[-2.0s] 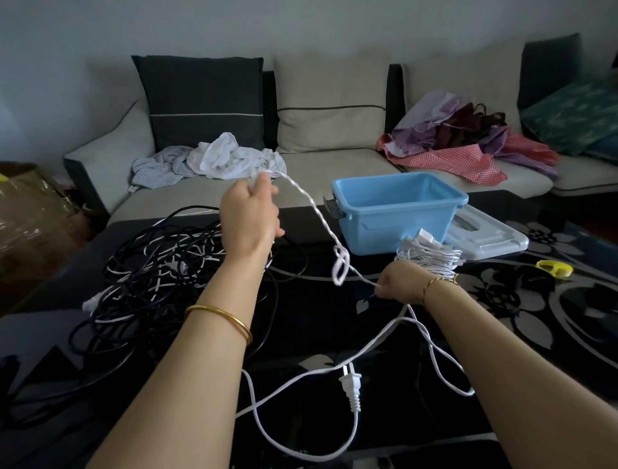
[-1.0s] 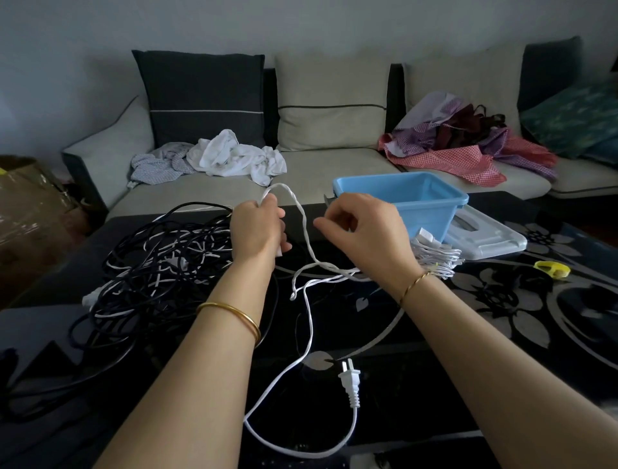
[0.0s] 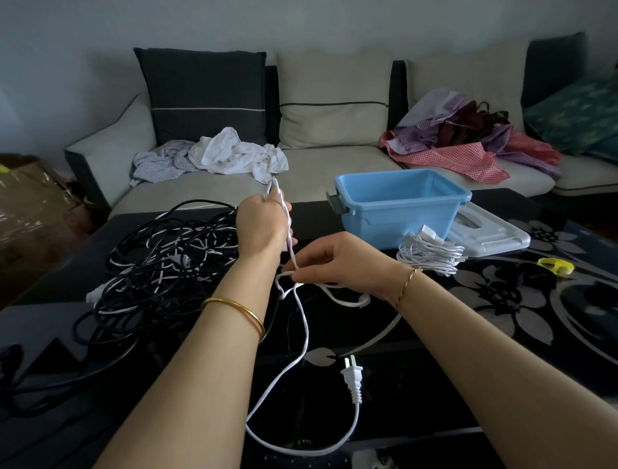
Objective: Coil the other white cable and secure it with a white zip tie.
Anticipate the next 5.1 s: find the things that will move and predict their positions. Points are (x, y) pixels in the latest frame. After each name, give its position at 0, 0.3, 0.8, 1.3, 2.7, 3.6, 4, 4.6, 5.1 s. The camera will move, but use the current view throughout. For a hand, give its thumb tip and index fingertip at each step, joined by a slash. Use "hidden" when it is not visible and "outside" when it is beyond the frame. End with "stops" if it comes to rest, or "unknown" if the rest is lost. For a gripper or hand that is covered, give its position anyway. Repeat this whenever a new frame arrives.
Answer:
white power cable with plug: (292, 274) (312, 271) (319, 281) (316, 255) (323, 226) (317, 250) (367, 268) (361, 224) (346, 242)
left hand: (276, 186)/(291, 209) (282, 192)/(296, 212) (304, 213)/(317, 235) (310, 187)/(337, 206) (318, 164)/(353, 179) (286, 173)/(298, 184) (362, 219)/(335, 237) (305, 199)/(317, 218) (297, 177)/(308, 192)
right hand: (292, 276)/(286, 271) (325, 252)/(314, 252) (367, 240)/(360, 226) (380, 262)/(355, 262) (343, 201)/(330, 204) (322, 262)/(320, 268) (359, 214)/(356, 215) (364, 238)/(365, 246) (345, 279)/(360, 291)

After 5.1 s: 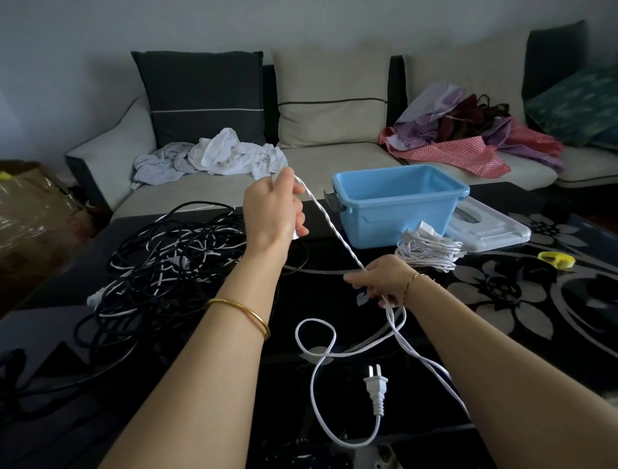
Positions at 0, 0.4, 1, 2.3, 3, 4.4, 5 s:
white power cable with plug: (342, 241) (333, 257) (325, 238) (357, 261) (352, 236) (304, 245) (253, 208)
left hand: (290, 176)/(301, 191) (308, 202)/(317, 224) (324, 182)/(342, 210) (314, 204)/(311, 220) (330, 222)/(331, 259) (302, 193)/(315, 216) (213, 169)/(238, 170)
right hand: (343, 278)/(358, 289) (329, 229)/(341, 221) (364, 220)/(362, 223) (337, 249)/(329, 247) (367, 218)/(359, 218) (319, 241)/(314, 245) (356, 299)/(353, 307)

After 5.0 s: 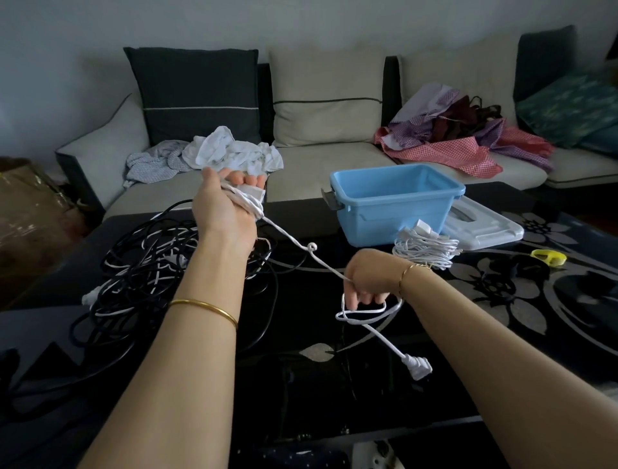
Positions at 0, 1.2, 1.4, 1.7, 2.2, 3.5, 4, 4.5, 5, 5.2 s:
white power cable with plug: (254, 205) (294, 203) (299, 205) (295, 201) (332, 232) (291, 219) (282, 208) (305, 209) (323, 241) (313, 238)
left hand: (213, 165)/(239, 167) (260, 159)/(287, 160) (269, 157)/(287, 166) (272, 154)/(282, 162) (328, 207)/(323, 225) (282, 176)/(311, 181) (266, 169)/(298, 169) (292, 167)/(300, 184) (354, 203)/(349, 247) (338, 192)/(348, 228)
right hand: (355, 296)/(352, 304) (307, 232)/(294, 246) (308, 264)/(293, 255) (329, 273)/(305, 257) (365, 214)/(377, 205) (350, 211)/(363, 242) (329, 223)/(329, 241) (314, 252)/(316, 262) (346, 201)/(346, 208) (344, 214)/(342, 221)

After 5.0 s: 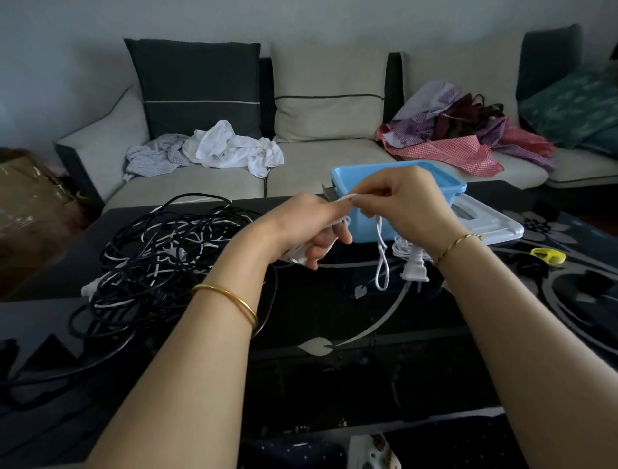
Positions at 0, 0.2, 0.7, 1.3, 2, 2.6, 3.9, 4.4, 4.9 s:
white power cable with plug: (323, 235) (314, 232) (294, 197) (296, 199) (330, 220) (300, 197) (373, 238) (452, 261) (463, 275)
left hand: (355, 197)/(350, 241) (340, 186)/(350, 222) (282, 153)/(322, 162) (270, 153)/(292, 165) (350, 231)/(348, 243) (283, 154)/(322, 159) (391, 183)/(395, 218) (465, 231)/(463, 236) (464, 243)/(467, 250)
right hand: (348, 196)/(348, 202) (345, 209)/(343, 216) (341, 269)/(327, 259) (311, 260)/(310, 268) (378, 202)/(356, 200) (326, 250)/(309, 259) (384, 208)/(393, 204) (464, 227)/(472, 233) (533, 249)/(521, 260)

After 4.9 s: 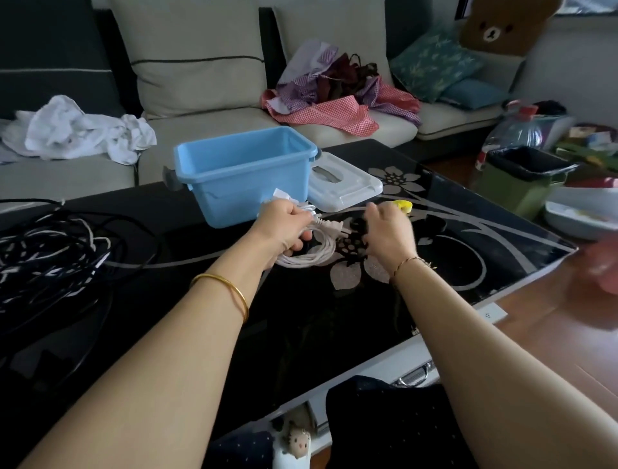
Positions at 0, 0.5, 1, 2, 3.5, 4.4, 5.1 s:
white power cable with plug: (311, 246) (319, 243) (278, 234) (150, 265) (167, 247) (178, 245) (180, 250)
black cable tie strap: hidden hidden (330, 174) hidden (160, 206) (169, 211) (172, 221)
left hand: (309, 212)/(309, 220) (317, 210)/(318, 217) (267, 199)/(270, 217) (147, 214)/(152, 224) (143, 195)/(158, 204) (154, 209)/(160, 190) (163, 209)/(141, 137)
right hand: (372, 206)/(366, 219) (418, 240)/(431, 228) (343, 174)/(326, 174) (155, 221)/(153, 220) (170, 205)/(167, 204) (163, 199)/(169, 193) (169, 208)/(158, 204)

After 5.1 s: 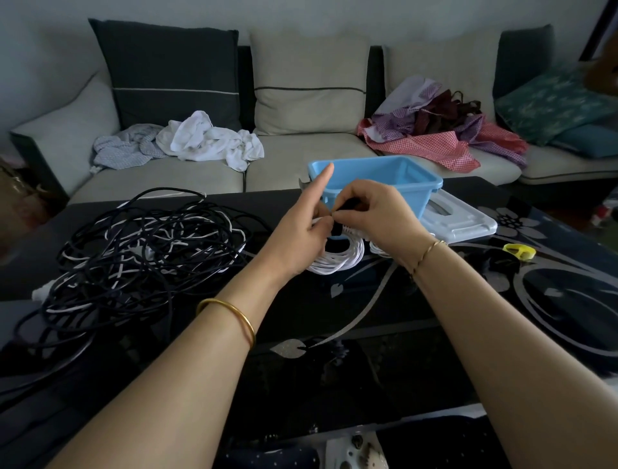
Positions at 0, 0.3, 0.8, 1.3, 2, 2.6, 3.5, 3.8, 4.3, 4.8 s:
white power cable with plug: (338, 252) (340, 255) (338, 250) (337, 252) (324, 256) (329, 254) (351, 263) (353, 274) (343, 249) (329, 250)
black cable tie strap: (337, 227) (338, 227) (336, 223) (335, 226) (324, 221) (331, 223) (351, 232) (355, 255) (345, 242) hidden
left hand: (329, 216)/(333, 157) (344, 228)/(328, 159) (335, 226)/(317, 160) (331, 222)/(323, 180) (323, 227)/(331, 231) (325, 225)/(330, 226) (345, 235)/(348, 233) (349, 259)/(353, 257) (319, 246)/(326, 245) (254, 248)/(261, 239)
right hand: (333, 216)/(335, 212) (334, 217)/(335, 213) (334, 210)/(329, 207) (335, 209)/(331, 216) (338, 237)/(332, 220) (332, 230)/(328, 219) (355, 236)/(354, 229) (364, 265)/(373, 263) (351, 245)/(355, 250) (333, 229)/(342, 227)

